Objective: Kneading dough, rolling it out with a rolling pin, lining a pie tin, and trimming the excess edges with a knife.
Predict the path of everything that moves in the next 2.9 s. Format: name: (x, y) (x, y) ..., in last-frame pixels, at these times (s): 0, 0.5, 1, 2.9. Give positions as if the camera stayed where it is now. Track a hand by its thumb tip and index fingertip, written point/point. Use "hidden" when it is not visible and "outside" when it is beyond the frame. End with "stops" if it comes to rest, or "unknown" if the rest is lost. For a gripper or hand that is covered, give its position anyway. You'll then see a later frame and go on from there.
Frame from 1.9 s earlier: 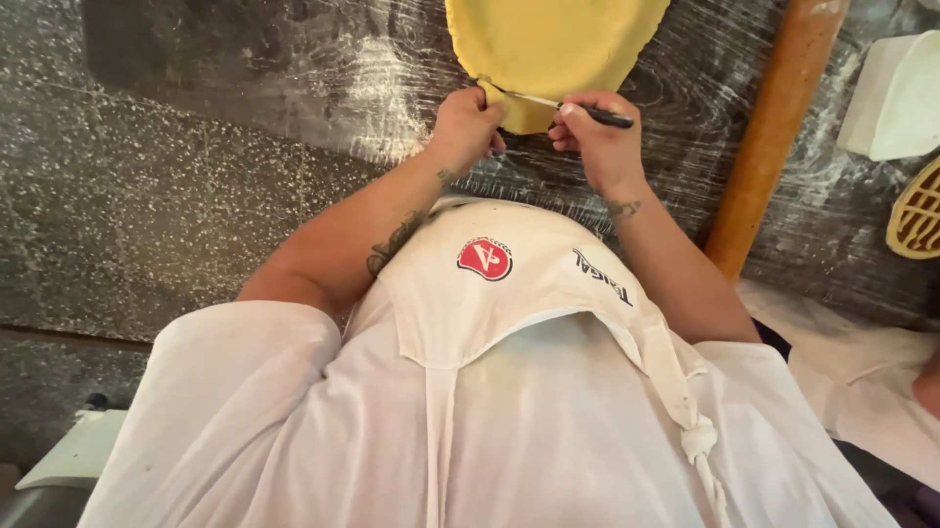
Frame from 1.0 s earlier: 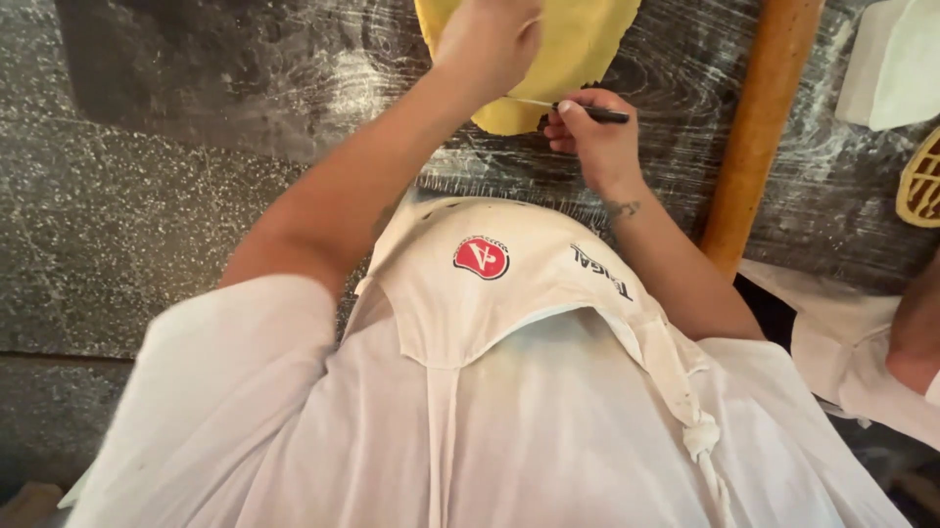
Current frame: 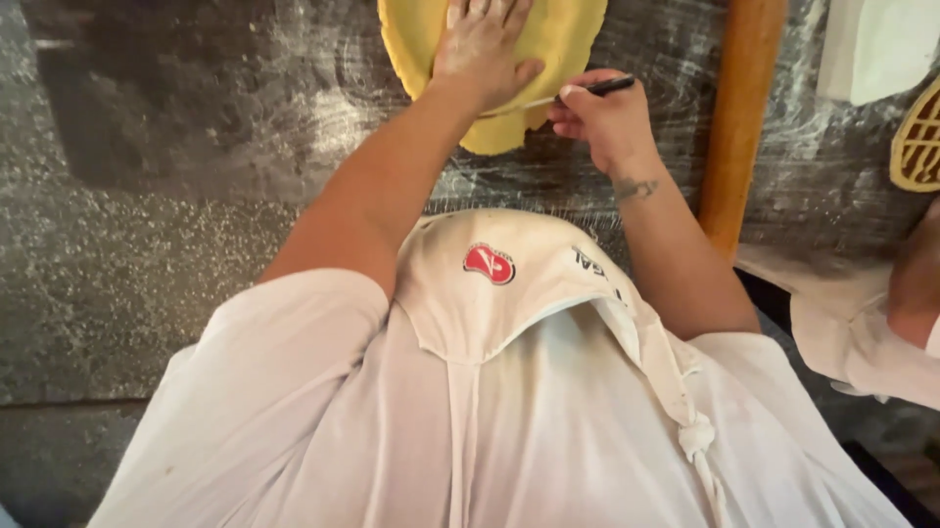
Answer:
black-handled knife: (561, 97) (580, 72) (611, 16) outside
dough-lined pie tin: (492, 29) (490, 16) (488, 16) outside
left hand: (542, 57)/outside (540, 58)/outside (540, 55)/outside (521, 21)/outside
right hand: (567, 84)/(568, 86) (590, 56)/(591, 56) outside outside

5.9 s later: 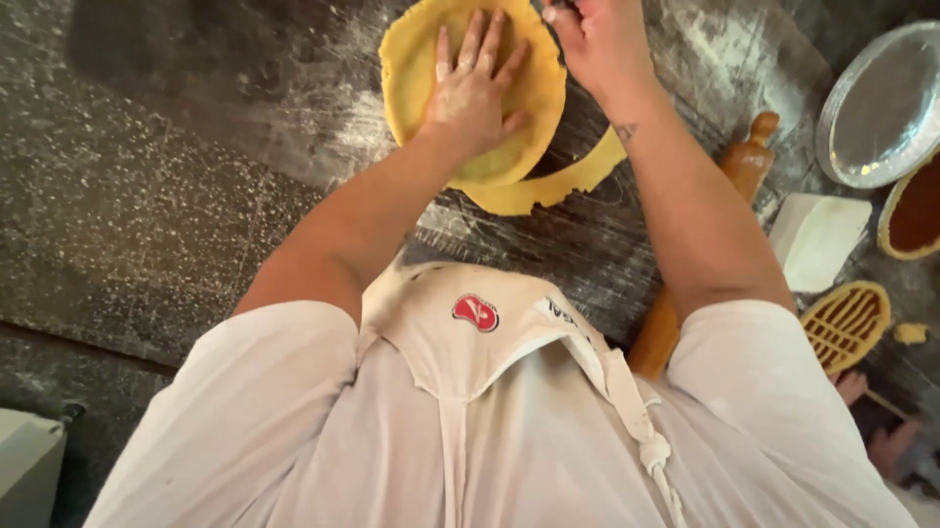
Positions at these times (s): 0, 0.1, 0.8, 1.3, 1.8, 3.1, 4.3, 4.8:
black-handled knife: (558, 12) (555, 17) (565, 57) (535, 27) (510, 17) (510, 34) (459, 58) (424, 60)
dough-lined pie tin: (473, 91) (466, 100) (441, 105) (444, 110) (442, 113) (419, 109) stops
left hand: (524, 122)/(527, 46) (513, 131)/(526, 58) (515, 122)/(505, 52) (513, 141)/(509, 78) (504, 146)/(507, 83) (481, 132)/(465, 59) (471, 137)/(460, 66) (466, 132)/(457, 77)
right hand: (551, 3)/(554, 16) (552, 13)/(552, 24) (560, 61)/(550, 61) (534, 29)/(527, 29) (506, 15)/(500, 15) (499, 37)/(493, 34) (442, 58)/(433, 53) (412, 70)/(413, 51)

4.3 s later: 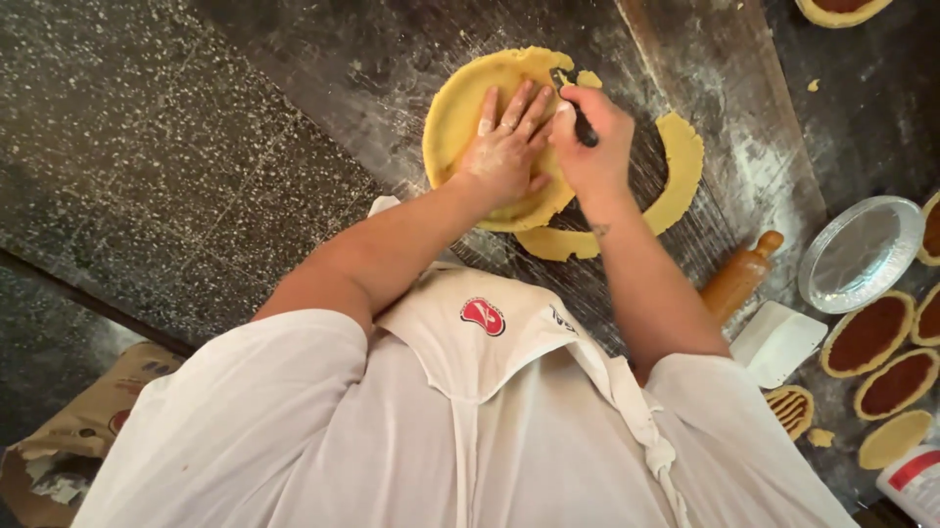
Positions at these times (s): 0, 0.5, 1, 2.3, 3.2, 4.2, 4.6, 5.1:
black-handled knife: (573, 106) (538, 95) (509, 100) (656, 111) stops
dough-lined pie tin: (507, 139) (504, 134) (509, 132) (493, 137) (499, 130) (471, 137) stops
left hand: (554, 175)/(563, 110) (549, 169)/(553, 117) (548, 185)/(562, 114) (505, 57)/(507, 46) (535, 74)/(545, 65) (485, 61)/(483, 46) (486, 57)/(496, 57) (473, 56)/(465, 49)
right hand: (564, 103)/(554, 94) (531, 103)/(533, 85) (503, 112)/(502, 107) (561, 119)/(574, 104) (557, 111)/(569, 95) (526, 105)/(546, 88) (524, 83)/(535, 60) (514, 75)/(520, 72)

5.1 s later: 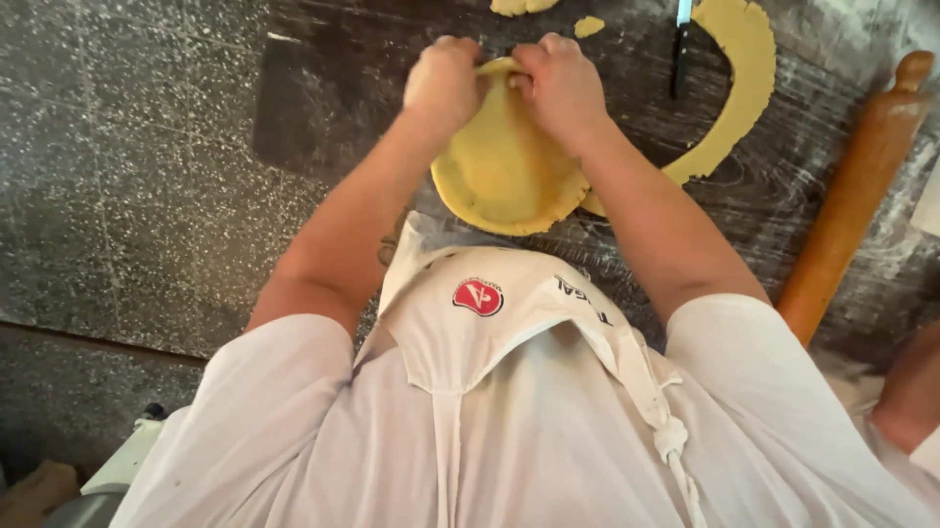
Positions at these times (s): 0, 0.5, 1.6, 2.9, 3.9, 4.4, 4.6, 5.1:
dough-lined pie tin: (510, 147) (504, 140) (487, 123) (503, 136) stops
left hand: (476, 79)/(468, 76) (474, 68)/(477, 57) (455, 47)/(462, 37) (465, 71)/(476, 53) (441, 85)/(443, 71) (460, 70)/(457, 53) (461, 68)/(459, 35) (448, 86)/(434, 48)
right hand: (519, 75)/(524, 69) (521, 68)/(528, 57) (535, 76)/(556, 61) (519, 67)/(511, 37) (499, 72)/(502, 53) (512, 62)/(506, 36) (502, 68)/(495, 31) (472, 66)/(456, 38)

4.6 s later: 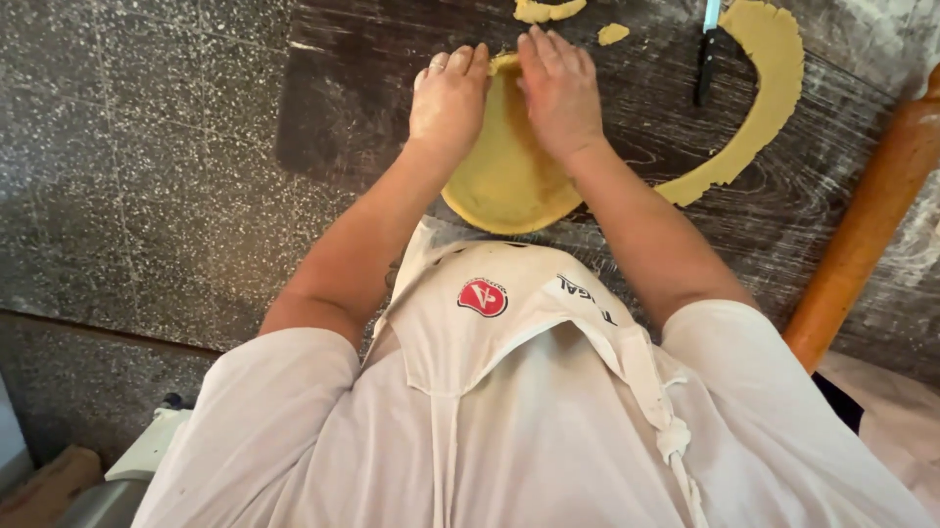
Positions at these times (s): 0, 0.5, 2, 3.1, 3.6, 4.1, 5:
left hand: (482, 80)/(480, 47) (469, 98)/(456, 61) (452, 112)/(448, 95) (471, 95)/(475, 84) (476, 85)/(467, 82) (482, 72)/(478, 77) (453, 159)/(431, 113)
right hand: (524, 80)/(517, 44) (494, 79)/(479, 52) (468, 86)/(451, 74) (497, 71)/(489, 74) (506, 79)/(506, 63) (507, 70)/(502, 50) (603, 89)/(600, 32)

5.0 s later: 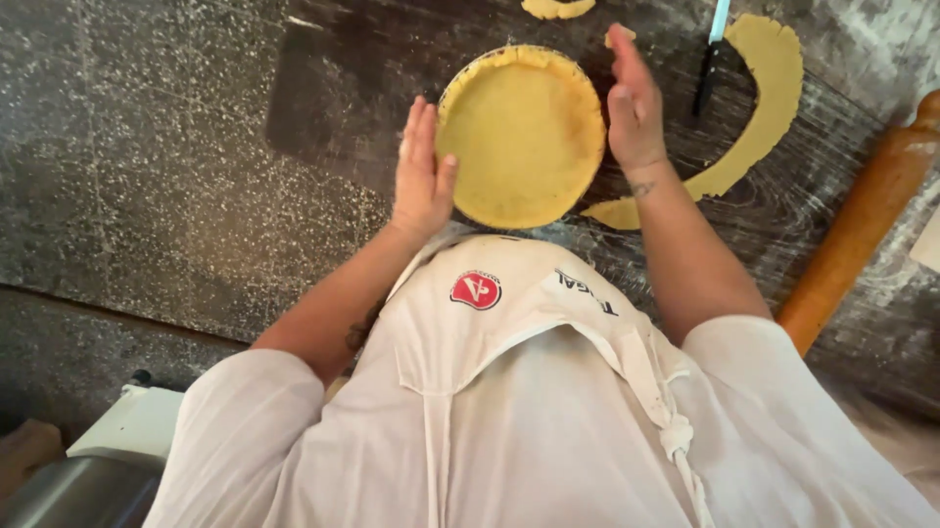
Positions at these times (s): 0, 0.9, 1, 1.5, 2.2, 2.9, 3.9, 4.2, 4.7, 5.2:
dough-lined pie tin: (520, 138) (488, 121) (474, 124) (470, 123) (476, 119) (476, 135) (492, 158) (493, 160) (490, 153) (485, 156)
left hand: (451, 151)/(430, 101) (441, 118)/(404, 56) (416, 115)/(379, 53) (460, 156)/(443, 88) (527, 141)/(548, 101) (509, 62)/(498, 49) (478, 98)/(482, 87) (481, 87)/(495, 80) (479, 84)/(475, 64) (466, 83)/(471, 67)
right hand: (606, 90)/(607, 31) (533, 154)/(568, 85) (533, 167)/(570, 100) (539, 60)/outside (557, 139)/(572, 115) (561, 110)/(577, 91) (520, 104)/(530, 97) (514, 99)/(520, 96) (513, 84)/(515, 74) (488, 77)/(480, 61)

